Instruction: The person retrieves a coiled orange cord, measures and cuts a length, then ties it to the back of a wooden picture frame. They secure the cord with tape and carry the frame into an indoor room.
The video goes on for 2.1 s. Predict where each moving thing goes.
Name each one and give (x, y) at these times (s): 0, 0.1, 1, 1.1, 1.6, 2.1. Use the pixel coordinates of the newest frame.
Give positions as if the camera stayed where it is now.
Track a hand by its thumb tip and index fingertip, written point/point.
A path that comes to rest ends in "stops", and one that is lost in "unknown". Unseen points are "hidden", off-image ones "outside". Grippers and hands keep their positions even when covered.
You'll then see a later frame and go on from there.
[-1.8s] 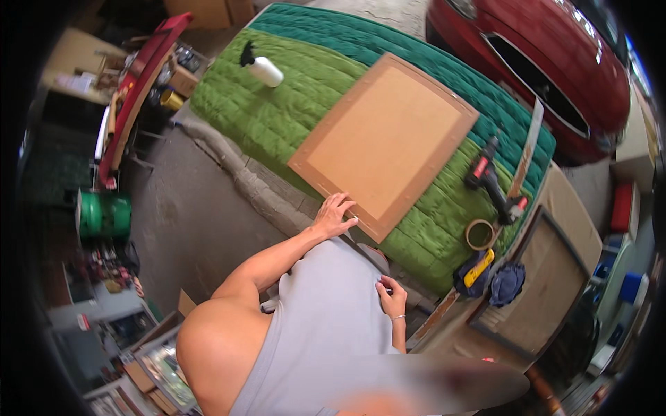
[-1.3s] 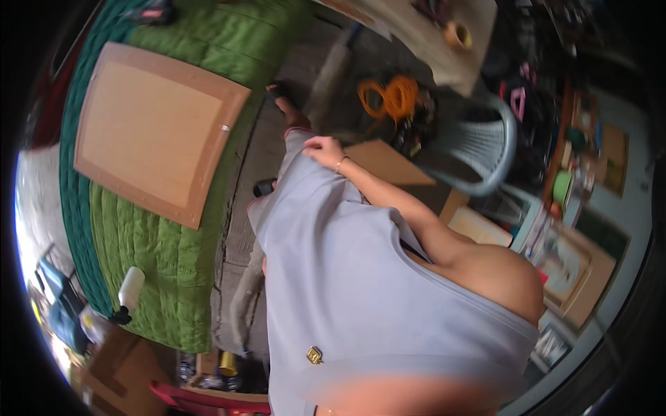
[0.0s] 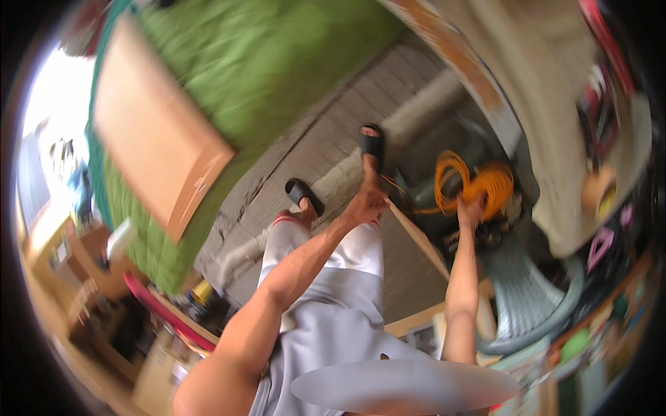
coiled orange cord: (483, 188) (475, 190) hidden hidden hidden (144, 321)
left hand: (382, 206)/(384, 199) (355, 210)/(353, 204) (293, 317)/(299, 314) (274, 313)/(278, 310) (248, 310)/(252, 309) (165, 282)/(166, 281)
right hand: (458, 195)/(484, 187) (454, 196)/(476, 189) (220, 268)/(222, 256) (205, 281)/(207, 273) (180, 301)/(184, 294) (159, 252)/(161, 246)

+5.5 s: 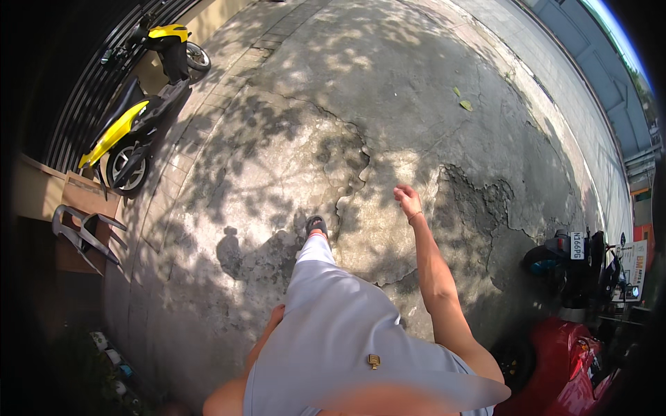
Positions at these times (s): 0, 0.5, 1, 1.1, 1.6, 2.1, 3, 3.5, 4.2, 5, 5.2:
left hand: (290, 299)/(289, 298) (266, 82)/(265, 85) (279, 68)/(280, 72) (281, 63)/(282, 67) (282, 10)/(282, 14) outside outside (372, 2)/(374, 5) (376, 66)/(378, 70) (379, 320)/(381, 317) (391, 314)/(391, 310)
right hand: (395, 193)/(397, 188) (375, 162)/(377, 168) (362, 4)/(363, 7) outside (352, 13)/(354, 18) outside (317, 1)/(316, 3) (328, 19)/(327, 24) (297, 84)/(297, 86) (277, 251)/(277, 248) (296, 335)/(296, 332)

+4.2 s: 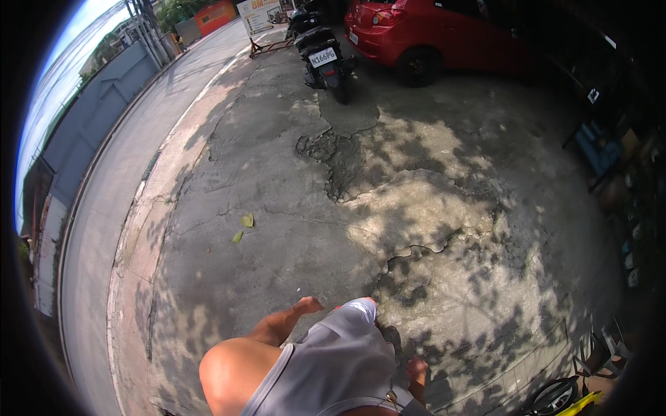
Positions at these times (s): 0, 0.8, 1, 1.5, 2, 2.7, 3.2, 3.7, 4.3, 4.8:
left hand: (324, 308)/(322, 306) (494, 148)/(490, 150) (480, 150)/(476, 153) (499, 109)/(494, 111) (519, 92)/(516, 94) (529, 82)/(527, 83) (539, 87)/(537, 87) (557, 90)/(556, 91) (586, 96)/(586, 97) (586, 90)/(584, 88)
right hand: (413, 356)/(411, 356) (514, 235)/(511, 239) (529, 183)/(527, 187) (540, 147)/(539, 153) (553, 119)/(552, 123) (557, 113)/(556, 116) (565, 103)/(565, 104) (580, 106)/(581, 108) (595, 109)/(595, 111) (600, 122)/(600, 122)

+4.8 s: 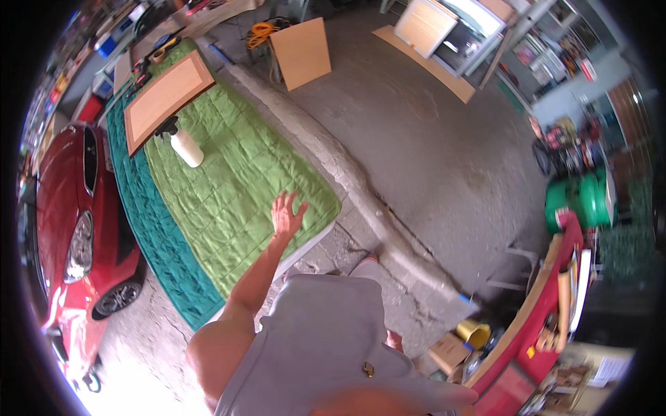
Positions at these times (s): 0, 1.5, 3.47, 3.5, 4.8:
coiled orange cord: (260, 34) (260, 34) (271, 17) (272, 14) outside
left hand: (304, 206)/(292, 192) (201, 68)/(190, 74) (233, 51)/(227, 54) (233, 50)/(228, 54) outside
right hand: (385, 327)/(382, 330) (197, 70)/(197, 67) (273, 19)/(273, 18) (275, 16)/(275, 15) outside

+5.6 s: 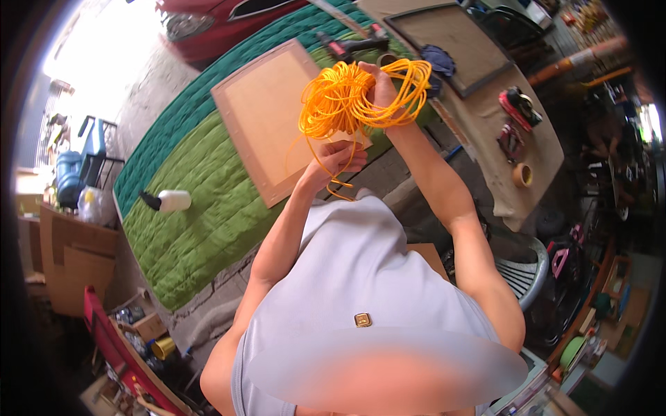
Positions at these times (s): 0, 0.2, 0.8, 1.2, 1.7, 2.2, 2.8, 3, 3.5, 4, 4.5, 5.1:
coiled orange cord: (349, 99) (316, 119) (310, 121) (303, 121) (308, 120) (303, 120) (299, 120) (300, 123) (303, 127) (306, 123) (303, 119) (310, 118)
left hand: (352, 145)/(361, 146) (320, 154)/(327, 155) (305, 155)/(314, 155) (243, 145)/(237, 148) (297, 142)/(295, 140) (291, 148)/(295, 155) (281, 139)/(281, 145) (282, 149)/(281, 152) (281, 143)/(274, 143) (285, 146)/(277, 142) (284, 72)/(280, 75) (267, 134)/(278, 135)
right hand: (363, 65)/(346, 71) (324, 98)/(315, 101) (317, 140)/(317, 147) (314, 143)/(311, 149) (304, 169)/(300, 170) (296, 173)/(293, 177) (298, 93)/(295, 92) (284, 101)/(280, 103) (292, 108)/(286, 108) (309, 97)/(302, 100) (328, 70)/(326, 70) (337, 60)/(335, 64)

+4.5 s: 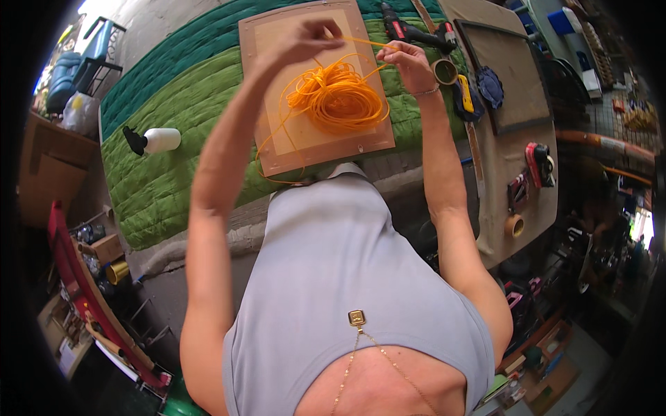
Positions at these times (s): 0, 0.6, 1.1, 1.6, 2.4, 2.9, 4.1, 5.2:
coiled orange cord: (338, 99) (344, 97) (335, 99) (335, 98) (331, 100) (329, 100) (338, 117) (327, 121)
left hand: (339, 39)/(333, 39) (291, 101)/(303, 103) (333, 134)/(318, 129) (337, 134)/(331, 126) (328, 136)/(320, 131) (322, 136)/(315, 134) (281, 133)/(280, 122) (294, 124)/(290, 125)
right hand: (388, 55)/(385, 55) (396, 44)/(391, 47) (346, 56)/(340, 56) (361, 72)/(358, 71) (362, 87)/(366, 85) (378, 75)/(376, 80) (392, 119)/(380, 84) (337, 96)/(335, 92)

